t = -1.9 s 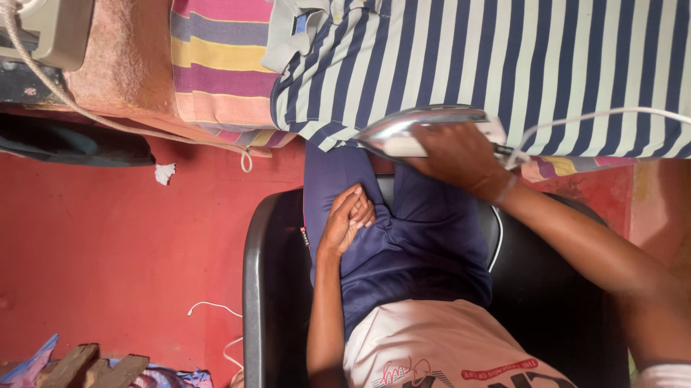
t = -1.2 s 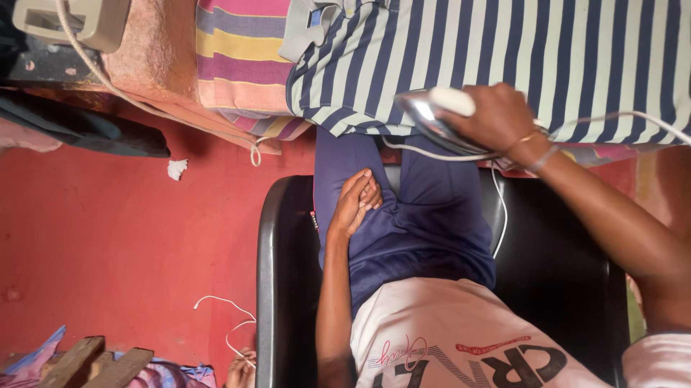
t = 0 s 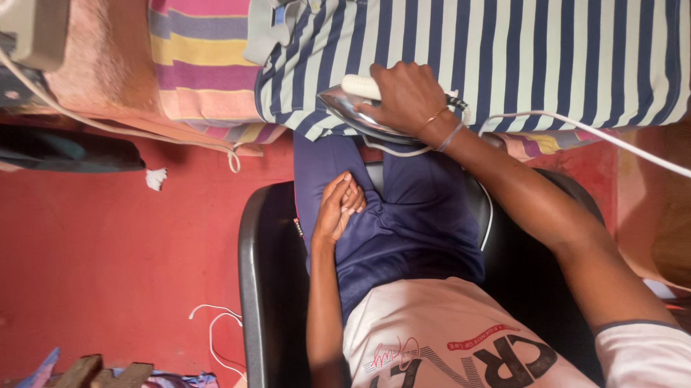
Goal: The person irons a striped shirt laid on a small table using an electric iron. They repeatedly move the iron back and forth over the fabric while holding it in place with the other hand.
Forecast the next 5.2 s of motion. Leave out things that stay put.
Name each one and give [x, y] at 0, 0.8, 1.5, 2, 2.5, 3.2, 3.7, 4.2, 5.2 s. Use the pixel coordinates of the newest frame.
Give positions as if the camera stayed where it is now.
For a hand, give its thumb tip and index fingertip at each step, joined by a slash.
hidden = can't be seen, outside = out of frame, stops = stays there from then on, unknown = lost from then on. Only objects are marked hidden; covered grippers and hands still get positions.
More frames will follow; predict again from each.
electric iron with white handle: [387, 111] [517, 110] [652, 50] hidden hidden [464, 77] [343, 90] [510, 81] outside
right hand: [356, 106]/[383, 85] [498, 96]/[522, 84] [655, 23]/[666, 42] unknown

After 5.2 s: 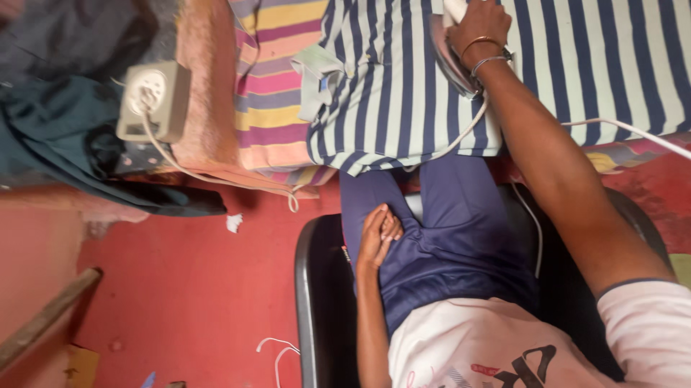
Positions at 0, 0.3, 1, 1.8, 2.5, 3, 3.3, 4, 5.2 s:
electric iron with white handle: [460, 45] [475, 80] [549, 16] [544, 64] [535, 59] [525, 58] [523, 57] [522, 56] [524, 61]
left hand: [384, 205]/[389, 222] [385, 206]/[389, 224] [383, 205]/[384, 221] [383, 185]/[387, 175] [414, 186]/[389, 174] [416, 180]/[398, 168] [411, 169]/[399, 165] [411, 167]/[403, 165] [410, 170]/[409, 172]
right hand: [446, 32]/[471, 18] [460, 65]/[484, 55] [537, 3]/outside [531, 44]/[557, 39] [517, 20]/[549, 32] [510, 20]/[539, 33] [506, 19]/[535, 32] [504, 17]/[533, 28] [509, 24]/[540, 36]

